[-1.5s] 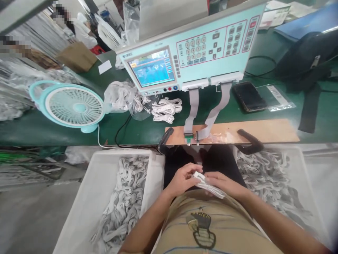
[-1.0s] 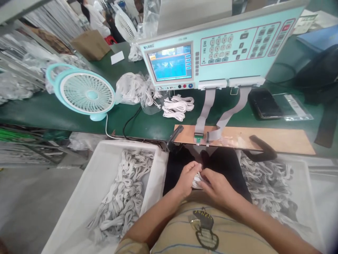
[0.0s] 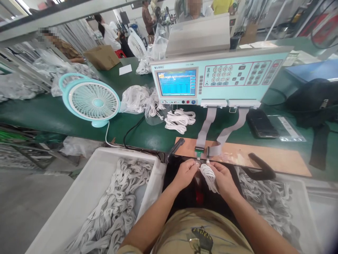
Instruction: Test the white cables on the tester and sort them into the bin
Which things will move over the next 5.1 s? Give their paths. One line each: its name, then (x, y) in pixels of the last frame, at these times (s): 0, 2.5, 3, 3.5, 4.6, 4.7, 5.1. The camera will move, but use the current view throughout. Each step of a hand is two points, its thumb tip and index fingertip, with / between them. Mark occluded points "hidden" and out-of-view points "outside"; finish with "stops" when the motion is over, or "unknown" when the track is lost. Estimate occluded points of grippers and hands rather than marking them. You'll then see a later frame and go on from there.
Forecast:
coiled white cable: hidden hidden (150, 207) (197, 186) (210, 191) (214, 191) (208, 178)
coiled white cable: hidden hidden (137, 229) (187, 199) (197, 212) (198, 213) (193, 198)
left hand: (198, 165)/(199, 172) (110, 231)/(101, 236) (147, 194)/(153, 181) (199, 164)/(200, 172) (212, 197)/(216, 179) (209, 186)/(210, 179) (204, 171)/(203, 170)

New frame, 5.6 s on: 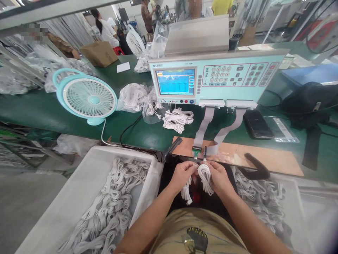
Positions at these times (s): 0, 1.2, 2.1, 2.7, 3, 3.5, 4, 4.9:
coiled white cable: (205, 178) (202, 176) (235, 198) hidden hidden hidden hidden hidden
coiled white cable: (186, 191) (190, 191) (207, 199) (209, 211) (204, 218) (203, 193) (205, 177) (204, 177)
left hand: (197, 167)/(198, 169) (197, 159)/(199, 166) (210, 173)/(210, 177) (214, 178)/(216, 188) (209, 207)/(208, 204) (200, 182)/(198, 184) (198, 170)/(198, 170) (196, 162)/(197, 172)
right hand: (204, 163)/(203, 166) (203, 164)/(201, 163) (234, 181)/(233, 186) (211, 220)/(204, 214) (208, 219)/(206, 217) (204, 184)/(203, 189) (206, 166)/(205, 170) (205, 164)/(203, 168)

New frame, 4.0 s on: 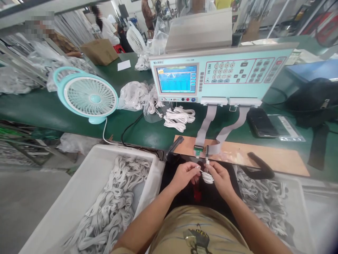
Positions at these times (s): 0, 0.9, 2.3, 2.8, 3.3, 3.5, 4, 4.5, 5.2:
coiled white cable: hidden hidden hidden (117, 221) (107, 209) (173, 198) (203, 201) (216, 197) (197, 213)
coiled white cable: hidden hidden hidden (115, 233) (92, 209) (159, 204) (194, 197) (202, 203) (187, 213)
left hand: (199, 169)/(200, 169) (198, 162)/(199, 171) (137, 231)/(135, 221) (108, 225)/(107, 225) (89, 190)/(94, 188) (166, 171)/(169, 173) (207, 169)/(203, 173) (214, 169)/(210, 180) (221, 187)/(215, 196)

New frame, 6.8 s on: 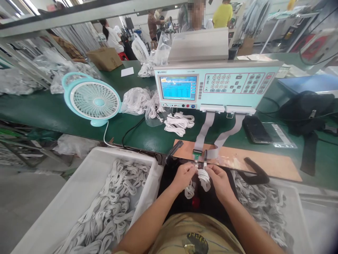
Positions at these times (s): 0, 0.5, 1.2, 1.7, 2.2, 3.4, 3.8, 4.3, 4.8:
coiled white cable: (190, 189) (193, 187) (192, 191) (198, 191) (209, 206) (208, 203) (196, 193) (199, 195) (205, 180)
left hand: (196, 167)/(198, 175) (195, 165)/(199, 173) (198, 163)/(198, 171) (201, 166)/(201, 172) (204, 170)/(206, 179) (203, 196)/(204, 196) (199, 181)/(195, 181) (204, 181)/(198, 180) (201, 172)/(200, 171)

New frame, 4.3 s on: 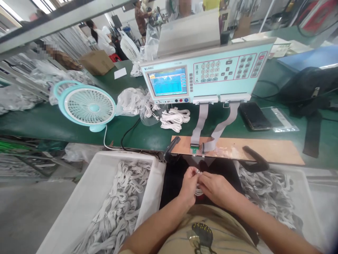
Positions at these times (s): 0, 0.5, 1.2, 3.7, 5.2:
coiled white cable: (199, 188) (203, 173) (203, 172) (200, 170) hidden
coiled white cable: hidden hidden hidden (137, 182) (210, 188)
coiled white cable: hidden hidden hidden (128, 192) (197, 192)
left hand: (203, 173)/(197, 173) (198, 165)/(198, 164) (194, 161)/(197, 166) (132, 176)/(132, 167) (209, 178)/(207, 174)
right hand: (202, 183)/(201, 186) (205, 162)/(206, 166) (203, 159)/(204, 163) (199, 159)/(199, 159) (246, 188)/(246, 183)

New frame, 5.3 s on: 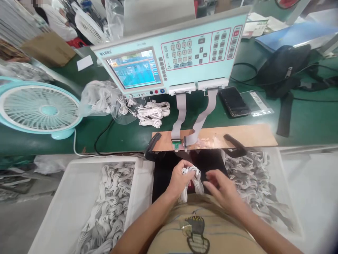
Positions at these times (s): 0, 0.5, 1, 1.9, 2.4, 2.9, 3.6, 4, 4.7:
coiled white cable: (197, 181) (183, 176) (188, 175) (181, 167) (181, 166) (180, 167) (182, 177) hidden hidden
coiled white cable: (184, 190) (178, 191) (172, 191) (169, 181) (173, 181) (170, 182) (176, 191) (193, 187) (191, 177)
left hand: (195, 172)/(192, 169) (183, 177)/(189, 175) (185, 164)/(189, 168) (177, 155)/(178, 162) (176, 155)/(177, 162) (176, 152)/(177, 159) (184, 162)/(184, 168) (193, 163)/(198, 172) (186, 167)/(190, 166)
right hand: (208, 180)/(209, 176) (190, 173)/(188, 175) (188, 159)/(187, 161) (185, 156)/(185, 158) (183, 155)/(184, 157) (182, 156)/(183, 156) (183, 167)/(187, 173) (245, 171)/(246, 171) (192, 169)/(191, 172)

